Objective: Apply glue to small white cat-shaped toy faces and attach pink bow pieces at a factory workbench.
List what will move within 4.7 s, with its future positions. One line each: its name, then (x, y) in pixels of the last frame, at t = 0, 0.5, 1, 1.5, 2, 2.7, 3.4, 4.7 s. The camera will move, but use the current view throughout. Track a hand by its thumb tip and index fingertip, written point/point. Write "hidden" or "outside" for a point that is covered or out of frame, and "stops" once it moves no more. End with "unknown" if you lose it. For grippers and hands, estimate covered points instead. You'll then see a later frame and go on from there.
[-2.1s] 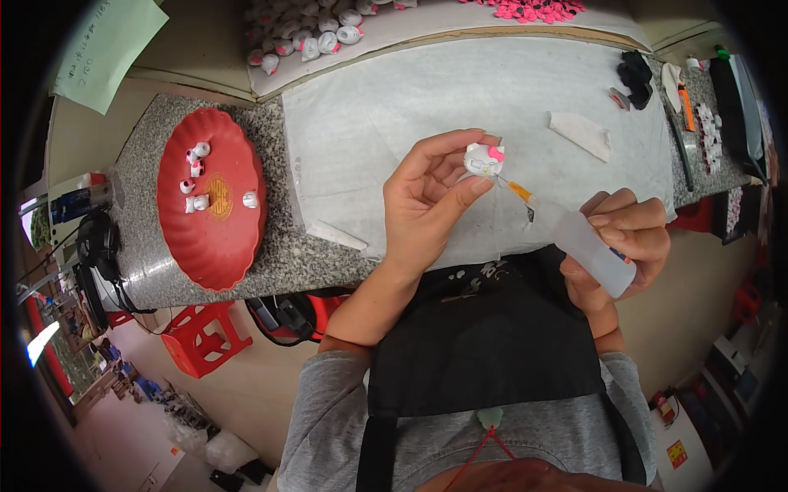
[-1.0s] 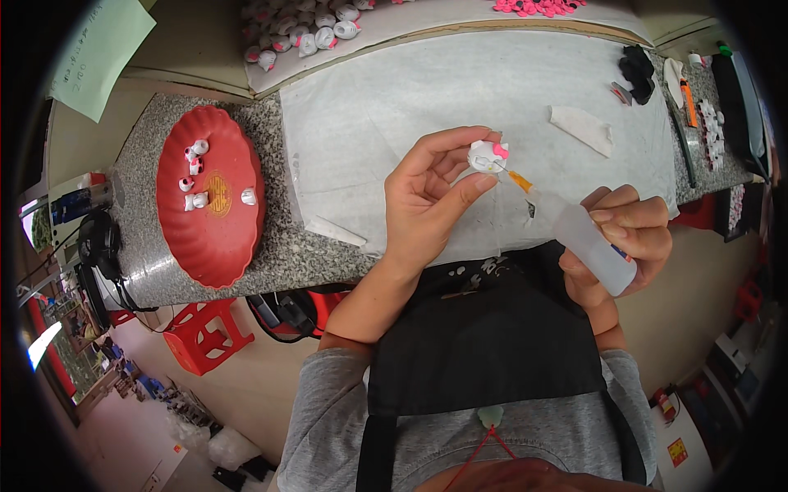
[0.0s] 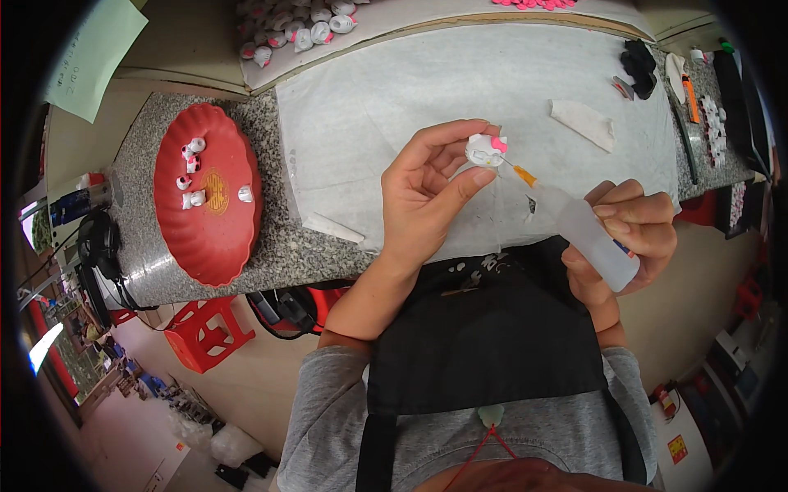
needle-tip glue bottle: (591, 239) (584, 238) (582, 236) (540, 20) outside (570, 155) (546, 166) (581, 172)
white cat toy head: (485, 150) (488, 153) (486, 148) (453, 130) (457, 126) (479, 136) (490, 150) (515, 181)
pink and black toy piece: hidden hidden hidden hidden hidden (496, 159) (495, 168) (525, 181)
left hand: (492, 178)/(477, 121) (495, 179)/(486, 131) (492, 172)/(484, 127) (459, 157)/(433, 112) (458, 153)/(433, 109) (480, 157)/(479, 121) (485, 172)/(484, 132) (517, 191)/(528, 161)
right hand: (541, 259)/(602, 225) (547, 258)/(605, 227) (543, 253)/(598, 222) (524, 32)/(523, 10) outside (517, 162)/(522, 152) (496, 179)/(496, 141) (544, 179)/(537, 140)

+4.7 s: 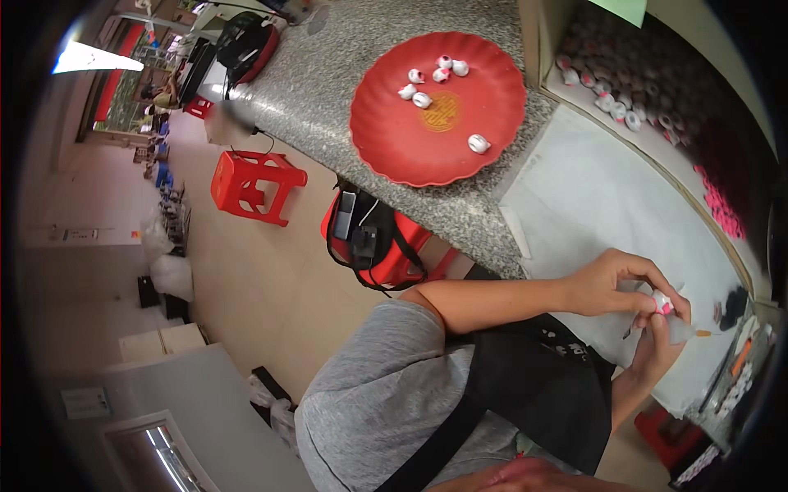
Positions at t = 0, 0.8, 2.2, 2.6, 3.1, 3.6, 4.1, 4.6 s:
needle-tip glue bottle: (676, 330) (672, 316) (681, 314) (691, 354) (706, 341) (703, 347) (707, 369) (690, 377)
white cat toy head: (661, 303) (644, 289) (437, 70) stops
black rag: (734, 307) (734, 307) (734, 307) (734, 307) (734, 324) (737, 327) (743, 347) (738, 315)
left hand: (652, 310)/(669, 299) (642, 294)/(657, 279) (697, 158)/(707, 150) (726, 278)/(730, 272) (734, 316)/(728, 312) (731, 322)/(728, 323) (737, 349)/(737, 349) (737, 299)/(737, 294)
right hand: (658, 317)/(669, 293) (650, 301)/(659, 280) (679, 320)/(689, 290) (698, 355)/(708, 336) (713, 338)/(718, 325) (717, 340)/(717, 331) (725, 363)/(721, 353) (707, 368)/(702, 361)

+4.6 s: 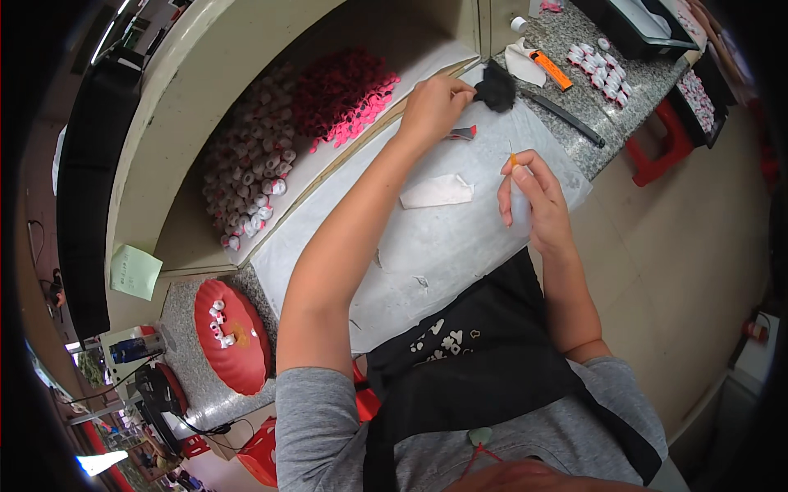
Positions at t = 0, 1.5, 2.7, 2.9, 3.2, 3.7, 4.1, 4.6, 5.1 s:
needle-tip glue bottle: (521, 199) (434, 280) (438, 284) (438, 284) (444, 280) (440, 278) stops
black rag: (495, 87) (504, 139) stops
black craft knife: (568, 118) (497, 189) (501, 204) (500, 202) (498, 220) (497, 217) (501, 223) (497, 222) (507, 210)
left hand: (468, 95)/(467, 90) (431, 237)/(449, 243) (441, 233)/(451, 246) (438, 232)/(451, 245) (440, 231)/(457, 248) (438, 230)/(456, 250) (438, 232)/(455, 250) (442, 232)/(459, 246) (446, 238)/(440, 243)
right hand: (518, 168)/(508, 176) (508, 208)/(471, 192) (507, 221)/(472, 206) (507, 216)/(476, 201) (508, 222)/(473, 210) (509, 219)/(476, 204) (507, 226)/(474, 215) stops

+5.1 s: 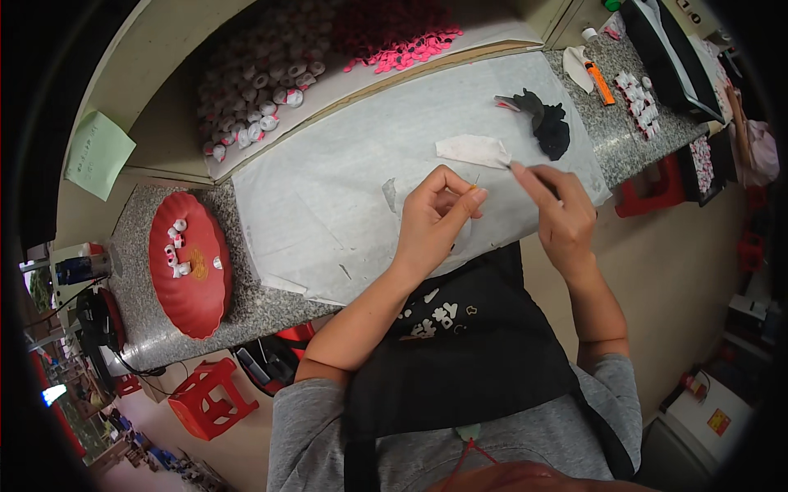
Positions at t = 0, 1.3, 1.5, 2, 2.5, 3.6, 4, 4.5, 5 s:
needle-tip glue bottle: (462, 230) (451, 162) (446, 168) (496, 150) (436, 236) (423, 254) (436, 250) (427, 252) (417, 254)
white cat toy head: hidden hidden (302, 67) (351, 178) (353, 194) (361, 196) (362, 197) (368, 196) (369, 200)
black craft knife: (548, 184) (604, 111) stops
left hand: (478, 195)/(469, 199) (301, 69)/(302, 52) (300, 69)/(303, 54) (352, 192)/(350, 161) (358, 212)/(345, 179) (363, 215)/(348, 178) (364, 216)/(350, 177) (371, 218)/(356, 178) (377, 219)/(362, 184)
right hand: (537, 197)/(515, 173) (453, 171)/(445, 135) (451, 174)/(438, 142) (515, 156)/(501, 128) (423, 275)/(462, 212) (403, 282)/(433, 241) (408, 282)/(445, 240) unknown

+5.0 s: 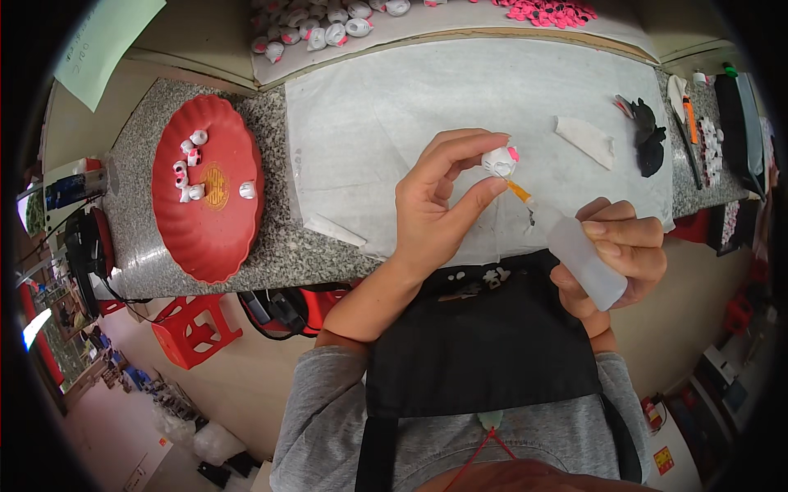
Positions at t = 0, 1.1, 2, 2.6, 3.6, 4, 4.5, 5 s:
needle-tip glue bottle: (582, 258) (482, 0) (497, 38) (586, 144) (557, 175) stops
white cat toy head: (500, 161) (446, 132) (411, 122) (457, 139) (510, 175) (516, 185) (511, 175) (512, 168)
pink and black toy piece: hidden hidden (472, 15) (507, 150) (508, 186) (513, 196) (507, 184) (507, 176)
left hand: (501, 186)/(498, 140) (463, 152)/(440, 114) (428, 140)/(393, 107) (467, 159)/(446, 121) (497, 193)/(501, 157) (501, 197)/(507, 170) (499, 187)/(505, 157) (501, 182)/(504, 148)
right hand: (548, 278)/(604, 248) (481, 9)/outside (499, 44)/(477, 15) (529, 147)/(536, 137) (505, 200)/(506, 151) (511, 207)/(510, 165) (512, 193)/(509, 154) (517, 185)/(506, 146)

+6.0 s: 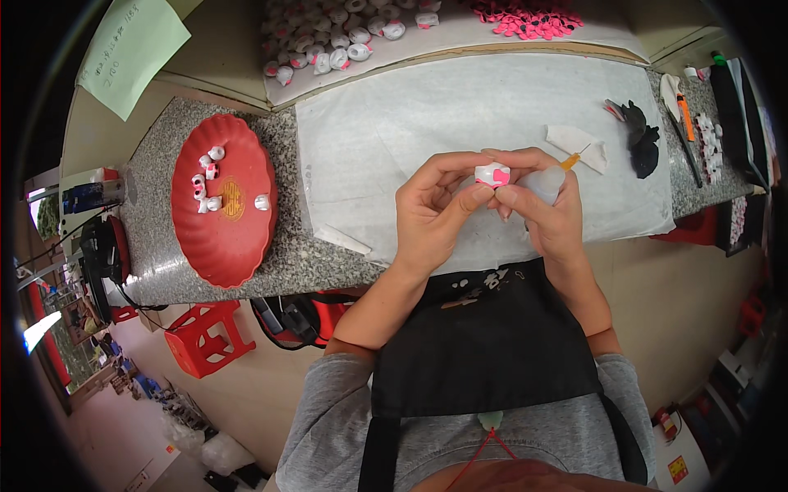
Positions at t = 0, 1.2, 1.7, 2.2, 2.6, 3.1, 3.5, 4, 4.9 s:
needle-tip glue bottle: (544, 183) (561, 179) (602, 178) (575, 241) (565, 247) (568, 245) (564, 244) (556, 249) (510, 37)
white cat toy head: (492, 173) (204, 199) stops
white cat toy head: (427, 20) hidden (457, 148) (468, 159) (469, 161) (470, 163) (474, 165) (475, 167) (431, 149)
left hand: (483, 191)/(481, 159) (417, 29)/(408, 11) (460, 166)/(454, 126) (468, 182)/(453, 133) unknown
right hand: (501, 192)/(487, 158) (558, 192)/(549, 156) (606, 199)/(616, 163) (538, 266)/(596, 232) (531, 266)/(587, 239) (526, 264)/(585, 240) (530, 263)/(587, 241) (519, 267)/(576, 241) (506, 44)/(511, 29)

